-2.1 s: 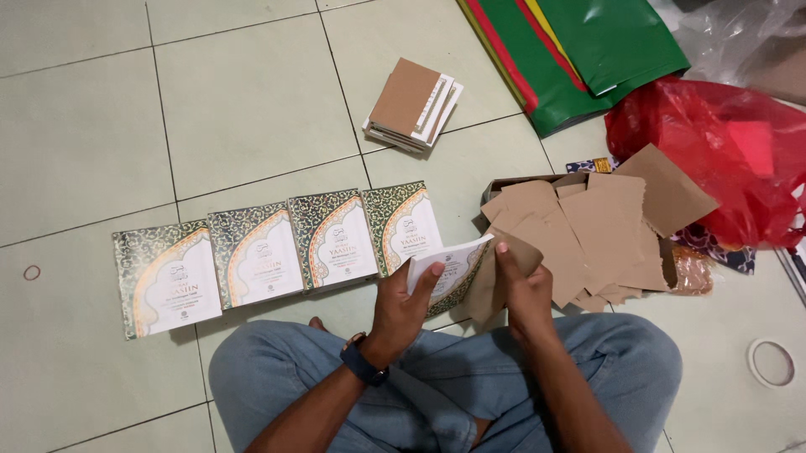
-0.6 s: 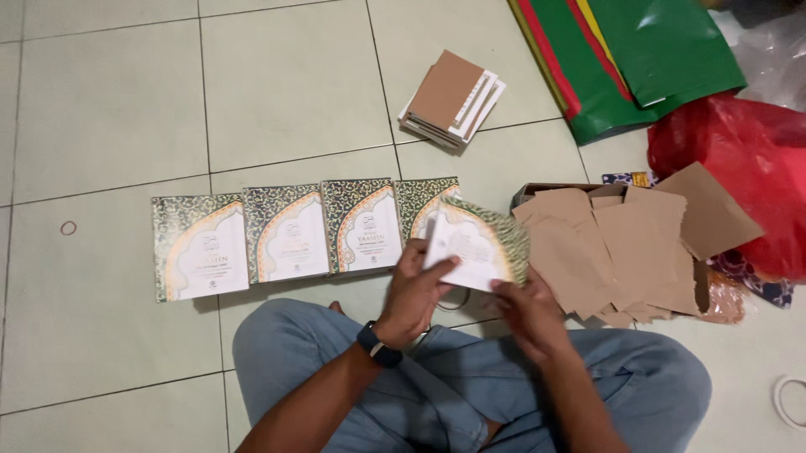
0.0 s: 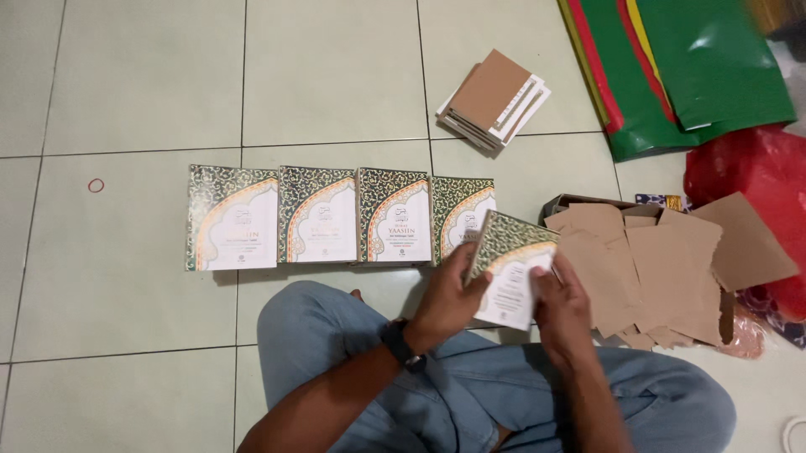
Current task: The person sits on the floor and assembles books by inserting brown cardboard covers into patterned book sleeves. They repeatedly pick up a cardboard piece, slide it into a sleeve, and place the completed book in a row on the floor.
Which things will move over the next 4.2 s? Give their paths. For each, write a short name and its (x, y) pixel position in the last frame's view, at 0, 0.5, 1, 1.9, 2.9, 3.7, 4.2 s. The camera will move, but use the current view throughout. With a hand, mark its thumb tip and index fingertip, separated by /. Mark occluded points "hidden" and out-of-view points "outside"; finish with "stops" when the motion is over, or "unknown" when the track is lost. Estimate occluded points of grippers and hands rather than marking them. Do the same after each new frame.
patterned Yaasiin booklet: (510, 269) (473, 215) (466, 217) (481, 207) stops
patterned Yaasiin booklet: (494, 93) (494, 93) (494, 93) (499, 91) (530, 254) (503, 273) (503, 276)
brown cardboard sheet: (489, 89) (489, 89) (489, 89) (490, 83) (541, 263) (600, 297) (603, 301)
left hand: (504, 278)/(489, 247) (454, 235)/(435, 202) (449, 236)/(434, 206) (453, 213)/(433, 177) (516, 286)/(534, 269) (509, 262)/(505, 261) (514, 262)/(511, 265)
right hand: (538, 278)/(546, 258) (496, 235)/(511, 215) (493, 233)/(506, 213) (475, 136)/(489, 103) (565, 278)/(559, 252) (592, 266)/(582, 294) (592, 267)/(579, 270)

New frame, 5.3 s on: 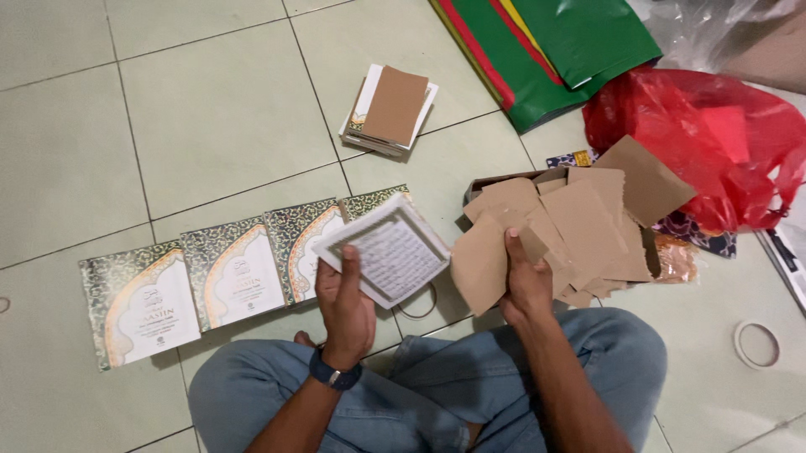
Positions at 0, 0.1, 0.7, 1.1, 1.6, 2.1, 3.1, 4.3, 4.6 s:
patterned Yaasiin booklet: (384, 252) (364, 248) (405, 270) (444, 255) (420, 276) (408, 277) (345, 248) (402, 263) (388, 237)
brown cardboard sheet: (486, 262) (511, 253) (494, 248) stops
brown cardboard sheet: hidden hidden hidden (450, 266) (436, 266) (470, 276) (569, 229) (558, 227) (558, 227)
left hand: (344, 257)/(348, 237) (312, 251)/(323, 230) (380, 256)/(382, 244) (382, 260)/(412, 286) (413, 283)/(427, 298) (379, 269)/(404, 268) (291, 262)/(305, 247) (390, 276)/(377, 258) (370, 259)/(352, 238)
right hand: (515, 236)/(511, 248) (538, 229)/(539, 258) (456, 280)/(477, 225) (489, 270)/(488, 254) (424, 293)/(444, 242) (482, 253)/(481, 257) (578, 262)/(561, 265) (439, 269)/(449, 250) (417, 251)/(429, 226)

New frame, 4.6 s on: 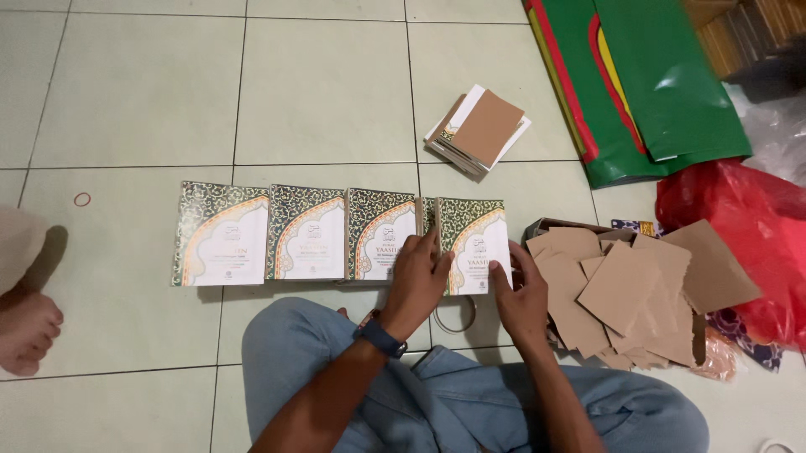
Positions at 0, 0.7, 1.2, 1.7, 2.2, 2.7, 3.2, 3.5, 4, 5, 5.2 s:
patterned Yaasiin booklet: (474, 245) (456, 240) (466, 230) stops
patterned Yaasiin booklet: (480, 126) (480, 126) (488, 121) (495, 126) (468, 260) (485, 293) (476, 302) (459, 293) (436, 281) (480, 291) (539, 313)
brown cardboard sheet: (487, 128) (487, 128) (494, 117) (500, 123) (482, 257) (540, 310) (551, 317) (564, 304) (565, 302) (627, 277) (627, 277)
left hand: (452, 260)/(436, 236) (436, 258)/(423, 230) (421, 248)/(420, 244) (428, 225)/(434, 217) (453, 237)/(472, 239) (475, 281)/(486, 290) (459, 275)/(480, 269) (430, 271)/(447, 264) (391, 265)/(410, 262) (446, 257)/(461, 258) (495, 286)/(488, 335)
right hand: (494, 267)/(509, 247) (480, 259)/(497, 244) (472, 170)/(486, 129) (500, 159)/(494, 138) (485, 329)/(481, 288) (563, 291)/(549, 294) (565, 289)/(548, 292) (574, 285)/(559, 286) (583, 288)/(567, 288) (503, 317)/(532, 274) (554, 325)/(552, 310)

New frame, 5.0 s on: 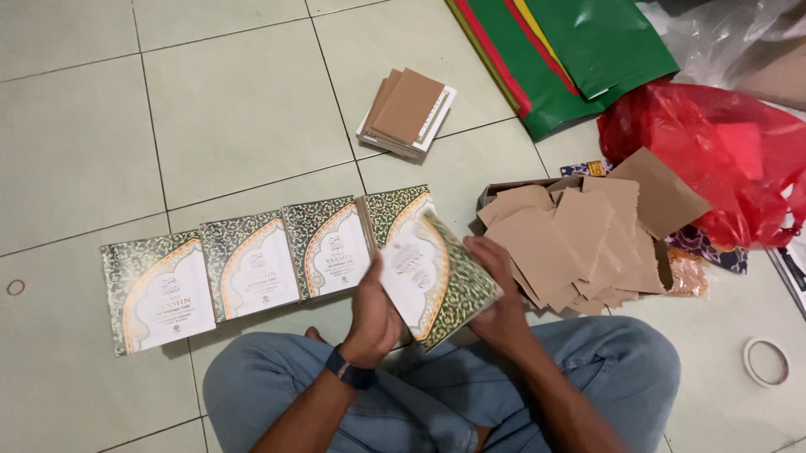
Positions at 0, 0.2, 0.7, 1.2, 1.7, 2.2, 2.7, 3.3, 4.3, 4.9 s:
patterned Yaasiin booklet: (435, 277) (494, 284) (441, 288) (443, 283) (439, 287) (409, 279) (408, 270) (461, 256) (330, 242) (331, 246)
brown cardboard sheet: hidden hidden (454, 270) (490, 295) (487, 298) (495, 284) (575, 271) stops
left hand: (383, 255)/(403, 251) (434, 273)/(442, 323) (433, 280)/(448, 304) (415, 280)/(433, 284) (396, 286)/(419, 283) (359, 293)/(375, 266) (348, 259)/(347, 253) (414, 280)/(393, 250) (304, 260)/(275, 218) (319, 252)/(281, 237)
right hand: (450, 302)/(468, 252) (498, 298)/(497, 282) (446, 288)/(467, 248) (498, 256)/(497, 253) (504, 253)/(500, 259) (520, 249)/(512, 252) (581, 300)/(624, 287) (460, 299)/(461, 280) (433, 302)/(435, 267) (421, 301)/(423, 266)

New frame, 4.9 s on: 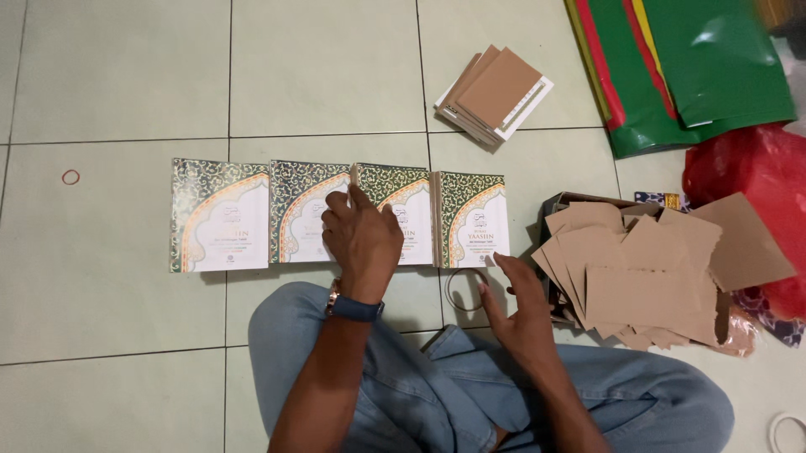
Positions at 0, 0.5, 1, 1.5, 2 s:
left hand: (389, 218)/(352, 194) (427, 165)/(407, 184) (420, 145)/(404, 184) (446, 154)/(428, 184) (468, 155)/(445, 198)
right hand: (484, 294)/(496, 259) (408, 299)/(415, 244) (392, 269)/(395, 214) (416, 291)/(414, 219) (454, 274)/(451, 200)

